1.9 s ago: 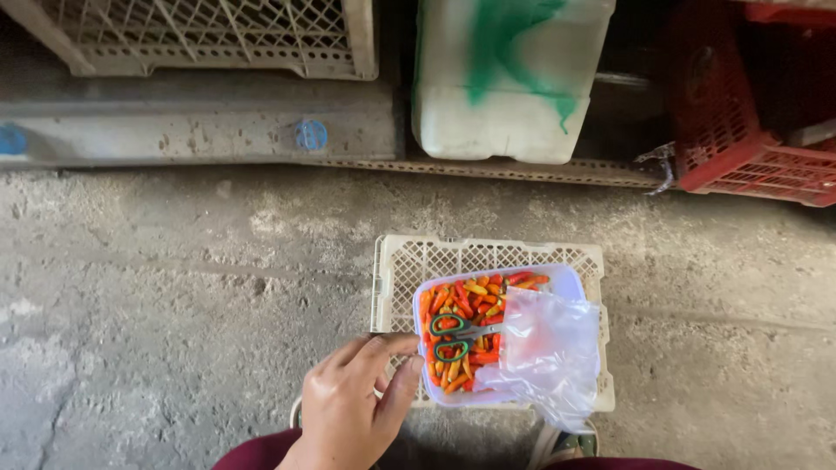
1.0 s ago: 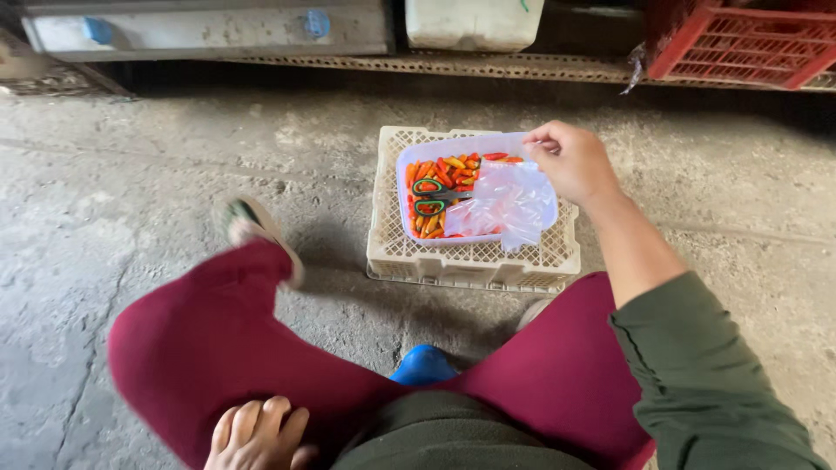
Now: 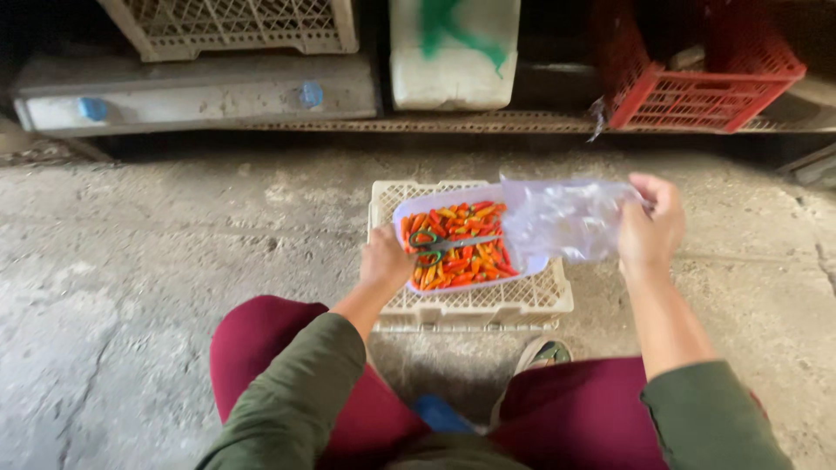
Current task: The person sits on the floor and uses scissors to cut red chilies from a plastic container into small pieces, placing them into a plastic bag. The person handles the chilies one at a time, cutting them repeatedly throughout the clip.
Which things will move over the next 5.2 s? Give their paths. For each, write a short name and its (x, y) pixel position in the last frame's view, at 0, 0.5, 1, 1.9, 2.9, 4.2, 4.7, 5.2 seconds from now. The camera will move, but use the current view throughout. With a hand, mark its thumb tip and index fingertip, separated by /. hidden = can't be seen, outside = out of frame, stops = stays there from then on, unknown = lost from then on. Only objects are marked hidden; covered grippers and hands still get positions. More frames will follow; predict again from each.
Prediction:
lavender plastic container of chilies: (468, 240) (448, 216) (454, 238) (501, 226) (508, 205) stops
clear plastic bag: (568, 222) (517, 221) (356, 139) (378, 193) (443, 224) (465, 271) (461, 266) (454, 275)
left hand: (415, 260)/(393, 238) (471, 211)/(448, 169) (322, 142)/(308, 135) (324, 177)/(320, 179) (390, 233)/(390, 221) (418, 232)/(414, 234) (412, 263)/(416, 239) (430, 257)/(434, 251)
right hand: (627, 198)/(634, 181) (555, 183)/(558, 174) (521, 245)/(526, 228) (467, 278)/(450, 272) (481, 232)/(476, 214) (492, 238)/(488, 224) (448, 258)/(443, 249) (463, 265)/(449, 250)

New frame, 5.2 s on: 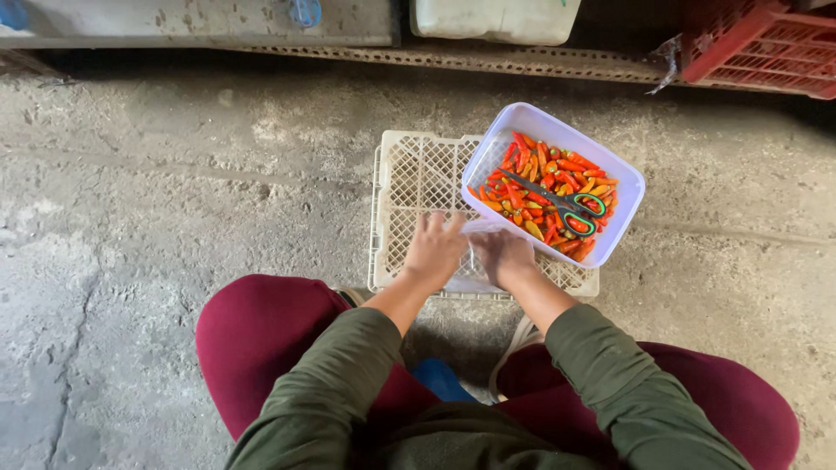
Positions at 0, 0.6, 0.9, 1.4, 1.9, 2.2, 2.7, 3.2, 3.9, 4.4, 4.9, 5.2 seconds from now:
lavender plastic container of chilies: (554, 185) (554, 185) (554, 185) (554, 185) (554, 185) (554, 185) (554, 185) (546, 191) (438, 160) (442, 152) stops
clear plastic bag: (470, 255) (485, 249) (481, 254) (487, 257) (485, 274) (493, 315) (479, 294) (480, 278) (494, 252) (499, 255) (495, 253) (500, 245)
green and black scissors: (559, 202) (559, 202) (559, 202) (549, 203) (551, 211) (557, 222) (627, 219) (617, 217) (529, 139) (515, 223) (560, 234) (571, 225)
left hand: (448, 247)/(454, 238) (444, 243)/(446, 231) (444, 239)/(450, 234) (446, 235)/(460, 220) (441, 227)/(454, 220) (452, 239)/(465, 230) (492, 258)/(485, 262) (492, 302)/(502, 276) (520, 282)/(507, 255) (483, 285)/(488, 244) (480, 237)/(485, 230) (481, 240)/(479, 240)
right hand: (485, 254)/(470, 233) (461, 262)/(459, 245) (519, 261)/(507, 255) (563, 227)/(562, 206) (563, 240)/(574, 208) (567, 248)/(578, 218) (611, 252)/(631, 225) (600, 233)/(624, 221) (521, 169)/(532, 146) (524, 247)/(526, 221) (565, 256)/(571, 228) (511, 249)/(507, 251)

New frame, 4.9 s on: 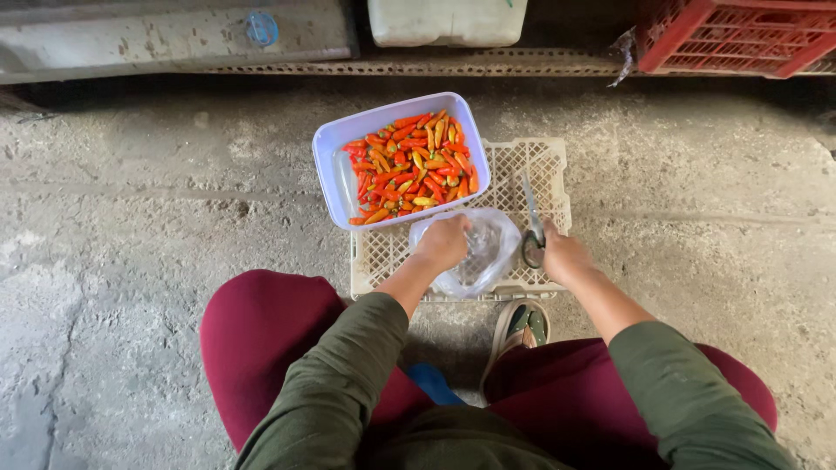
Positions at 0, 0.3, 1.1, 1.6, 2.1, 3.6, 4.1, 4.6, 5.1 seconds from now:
clear plastic bag: (468, 251) (469, 243) (478, 248) (474, 245) (478, 243) (468, 232) stops
green and black scissors: (536, 228) (540, 220) (540, 220) (540, 220) (540, 220) (562, 232) (533, 297) (519, 283) (508, 271)
red chili pepper: hidden hidden hidden hidden hidden hidden hidden (454, 230) (471, 242)
left hand: (461, 235)/(467, 228) (462, 238)/(462, 238) (453, 245)/(457, 237) (453, 256)/(452, 255) (462, 235)/(461, 228) (410, 175)/(413, 168) (383, 176)/(382, 169) (450, 233)/(454, 232) (467, 243)/(471, 246)
right hand: (544, 251)/(550, 222) (488, 246)/(485, 248) (493, 261)/(474, 227) (489, 245)/(479, 246) (481, 239)/(479, 232) (558, 231)/(560, 209) (521, 323)/(512, 293) (504, 308)/(500, 294) (500, 298)/(496, 294)

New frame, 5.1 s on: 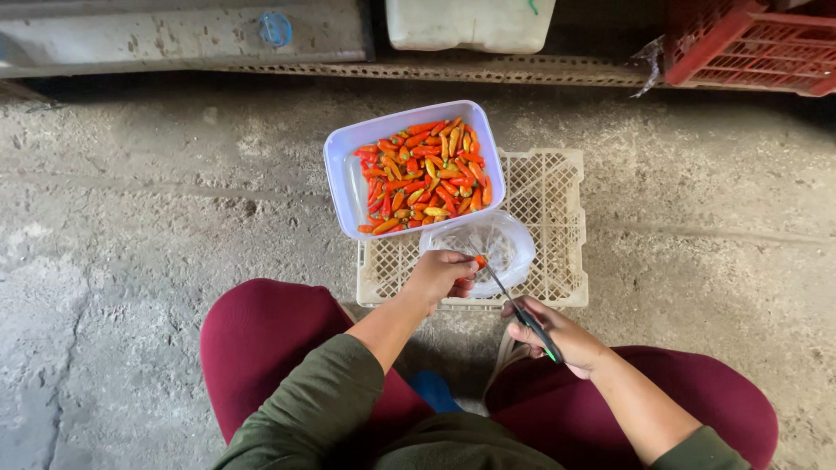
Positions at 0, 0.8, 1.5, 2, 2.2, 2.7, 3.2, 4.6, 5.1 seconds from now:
green and black scissors: (517, 308) (515, 302) (520, 314) (515, 326) (526, 332) (539, 331) (540, 310) (521, 294) (521, 274)
red chili pepper: (478, 262) (476, 261) (479, 257) (475, 256) (489, 255) (507, 249) (504, 231) (478, 225) (482, 224)
left hand: (475, 264)/(478, 266) (469, 253)/(466, 258) (394, 215)/(395, 207) (386, 225)/(355, 193) (401, 265)/(389, 273) (419, 266)/(448, 275) (413, 254)/(392, 255) (473, 228)/(476, 229) (473, 228)/(479, 228)
right hand: (508, 327)/(504, 320) (503, 322)/(502, 315) (505, 321)/(506, 316) (500, 327)/(503, 322) (506, 327)/(509, 321) (520, 322)/(523, 316) (516, 303)/(519, 296) (498, 297)/(500, 293) (499, 286)/(501, 288)

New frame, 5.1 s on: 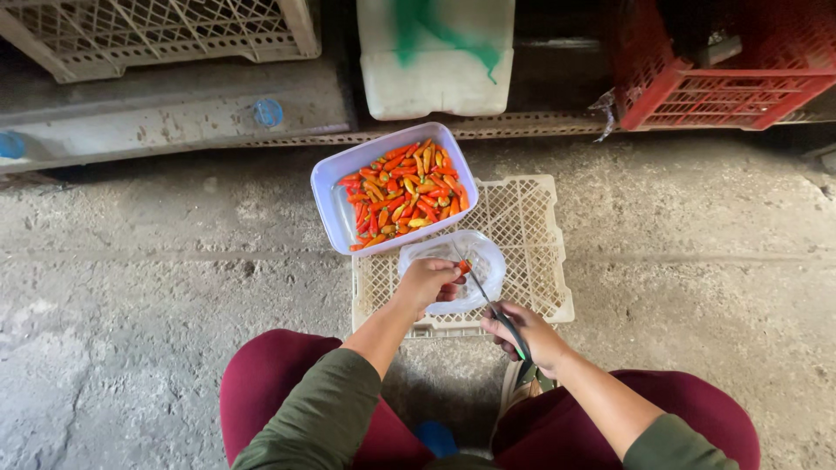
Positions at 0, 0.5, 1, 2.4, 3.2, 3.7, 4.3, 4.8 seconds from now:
red chili pepper: (464, 268) (463, 268) (459, 270) (456, 277) stops
left hand: (455, 272)/(461, 271) (455, 274)/(460, 271) (455, 275)/(458, 271) (451, 283)/(454, 280) stops

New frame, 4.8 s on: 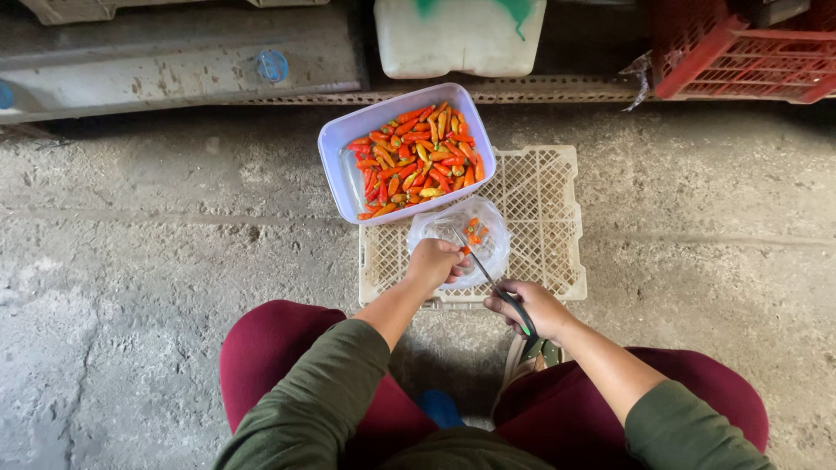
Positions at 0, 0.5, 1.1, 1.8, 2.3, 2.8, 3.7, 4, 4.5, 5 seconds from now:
green and black scissors: (498, 289) (497, 290) (497, 290) (495, 290) (502, 289) (512, 277) (502, 287) (499, 287) stops
left hand: (460, 255)/(462, 253) (462, 255)/(464, 261) (465, 255)/(465, 262) (461, 256)/(460, 264) (444, 195)/(443, 195) (446, 161)/(440, 148) (456, 254)/(461, 254) (460, 259)/(465, 258) stops
right hand: (484, 300)/(490, 307) (483, 299)/(488, 306) (482, 298)/(487, 304) (482, 301)/(486, 305) (486, 300)/(493, 301) (502, 297)/(509, 279) (495, 301)/(486, 300) (493, 297)/(487, 299) (489, 304)/(490, 304) (485, 303)/(489, 309)

